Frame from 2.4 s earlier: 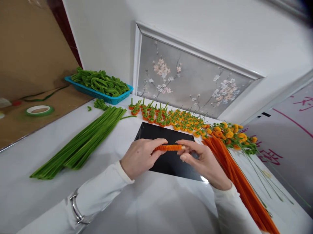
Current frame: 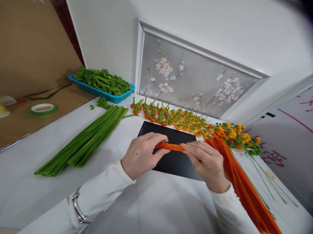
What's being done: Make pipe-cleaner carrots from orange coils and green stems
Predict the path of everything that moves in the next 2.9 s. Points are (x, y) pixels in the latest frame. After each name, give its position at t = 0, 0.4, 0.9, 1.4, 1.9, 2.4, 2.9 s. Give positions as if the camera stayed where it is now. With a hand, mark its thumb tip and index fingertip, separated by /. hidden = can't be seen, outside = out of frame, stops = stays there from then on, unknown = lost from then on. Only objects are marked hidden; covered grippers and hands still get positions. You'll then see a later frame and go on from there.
orange pipe-cleaner coil: (170, 147) (168, 148) (166, 150) (158, 143) (158, 151) hidden hidden
thin wooden stick: (185, 149) (184, 149) (193, 154) (211, 136) (199, 150) (192, 156) (192, 156)
left hand: (167, 148)/(167, 143) (167, 149)/(169, 144) (169, 151)/(171, 152) (162, 144)/(164, 142) (163, 153)/(164, 151) unknown
right hand: (187, 151)/(180, 148) (183, 150)/(180, 148) (179, 151)/(174, 152) (230, 144)/(226, 141) (209, 162)/(209, 162) (133, 149)/(125, 152) (87, 154)/(84, 160)

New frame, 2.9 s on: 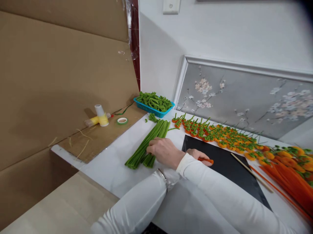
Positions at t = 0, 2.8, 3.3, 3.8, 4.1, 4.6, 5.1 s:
orange pipe-cleaner coil: hidden hidden hidden (206, 159) (202, 149) (204, 146) (205, 147)
single green pipe cleaner: hidden hidden (157, 141) (196, 119) (274, 163) (269, 163) (272, 164)
bundle of long green pipe cleaners: (149, 143) (151, 151) (150, 152) (153, 145) stops
right hand: (153, 150)/(151, 154) (147, 139)/(145, 140) (149, 146)/(149, 149) (195, 124)/(186, 121) (240, 151)/(234, 149) (244, 154)/(237, 155) (246, 157)/(235, 155)

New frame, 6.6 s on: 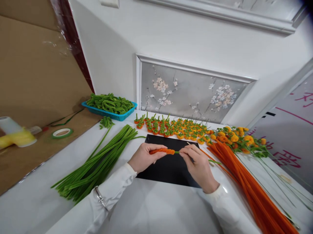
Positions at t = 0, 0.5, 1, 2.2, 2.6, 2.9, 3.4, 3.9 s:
orange pipe-cleaner coil: (162, 151) (165, 156) (167, 154) (167, 157) (167, 157) (167, 160) (166, 161) (173, 153)
single green pipe cleaner: (181, 153) (179, 156) (183, 155) (183, 156) (183, 157) (180, 160) (178, 162) (183, 155)
left hand: (167, 153)/(168, 149) (168, 159)/(171, 155) (167, 156)/(169, 151) (170, 161)/(172, 156) (168, 161)/(172, 155) (169, 165)/(173, 161) (169, 164)/(173, 164) (166, 152)/(168, 151)
right hand: (184, 152)/(179, 153) (181, 154)/(177, 156) (186, 155)/(182, 156) (187, 157)/(183, 159) (186, 159)/(182, 159) (184, 159)/(179, 161) (179, 161)/(174, 163) (189, 155)/(185, 157)

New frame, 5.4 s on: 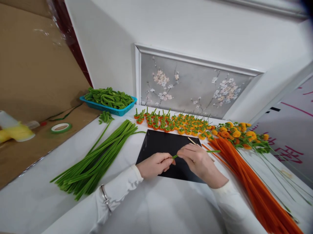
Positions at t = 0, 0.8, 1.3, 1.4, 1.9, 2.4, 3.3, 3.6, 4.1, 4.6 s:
orange pipe-cleaner coil: hidden hidden (154, 147) (153, 147) (160, 155) (166, 153) (165, 144) (162, 139) (163, 137) (166, 140)
single green pipe cleaner: (176, 157) (161, 153) (157, 137) (156, 138) (169, 149) (181, 146) (177, 139) (175, 138) (177, 138) (180, 137)
left hand: (174, 159)/(175, 166) (169, 147)/(169, 153) (157, 140)/(160, 142) (156, 139)/(159, 142) (166, 149)/(169, 153) (164, 159)/(172, 142) (170, 153)/(168, 135) (164, 144)/(163, 131) (164, 143)/(162, 129) (170, 149)/(167, 134)
right hand: (181, 154)/(177, 157) (180, 150)/(174, 147) (153, 175)/(151, 181) (154, 176)/(153, 183) (191, 139)/(184, 136) (207, 135)/(199, 134) (187, 159)/(185, 162) (181, 162)/(183, 166) (181, 162)/(185, 170) (176, 160)/(175, 166)

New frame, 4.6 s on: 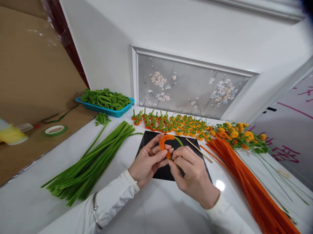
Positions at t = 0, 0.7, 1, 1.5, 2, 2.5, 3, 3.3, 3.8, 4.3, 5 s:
orange pipe-cleaner coil: (163, 142) (161, 142) (162, 143) (162, 145) (161, 146) (163, 148) (169, 151) (173, 153) (179, 149) stops
single green pipe cleaner: (177, 139) (174, 137) (175, 137) (174, 139) (173, 142) (177, 147) (176, 169) (176, 167) (180, 163) stops
left hand: (167, 152)/(163, 136) (163, 146)/(165, 145) (165, 148)/(167, 147) (165, 148)/(166, 143) (161, 146)/(165, 146) (163, 148)/(168, 150) (167, 154)/(173, 156) (169, 154)/(172, 153) (170, 159)/(173, 164) (172, 161)/(178, 154) (172, 160)/(172, 162)
right hand: (172, 163)/(172, 169) (174, 162)/(168, 163) (173, 162)/(166, 161) (174, 160)/(171, 153) (169, 165)/(165, 162) (172, 164)/(170, 169) (179, 156)/(176, 151) (178, 154)/(175, 152) (183, 150)/(181, 146) (185, 148)/(180, 142) (183, 149)/(181, 143)

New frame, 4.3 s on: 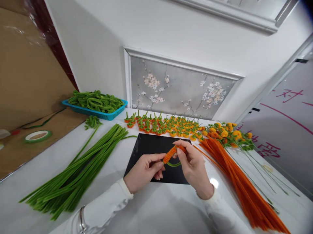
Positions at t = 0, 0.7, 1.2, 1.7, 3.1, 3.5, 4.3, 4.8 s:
orange pipe-cleaner coil: (173, 150) (172, 151) (170, 151) (164, 147) (168, 148) (168, 148) (154, 149) (154, 150)
single green pipe cleaner: (175, 165) (173, 167) (172, 166) (166, 160) (170, 162) (170, 162) (164, 147) (164, 147)
left hand: (166, 164)/(172, 157) (166, 163)/(166, 165) (167, 162)/(168, 159) (162, 155)/(162, 157) (161, 156)/(163, 156) (162, 157)/(166, 154) (154, 150)/(150, 146) (156, 150)/(154, 143)
right hand: (179, 150)/(174, 144) (177, 152)/(175, 146) (176, 151)/(171, 146) (168, 145)/(166, 143) (173, 148)/(171, 146) (174, 148)/(169, 145) (161, 160)/(162, 161) (165, 160)/(163, 162)

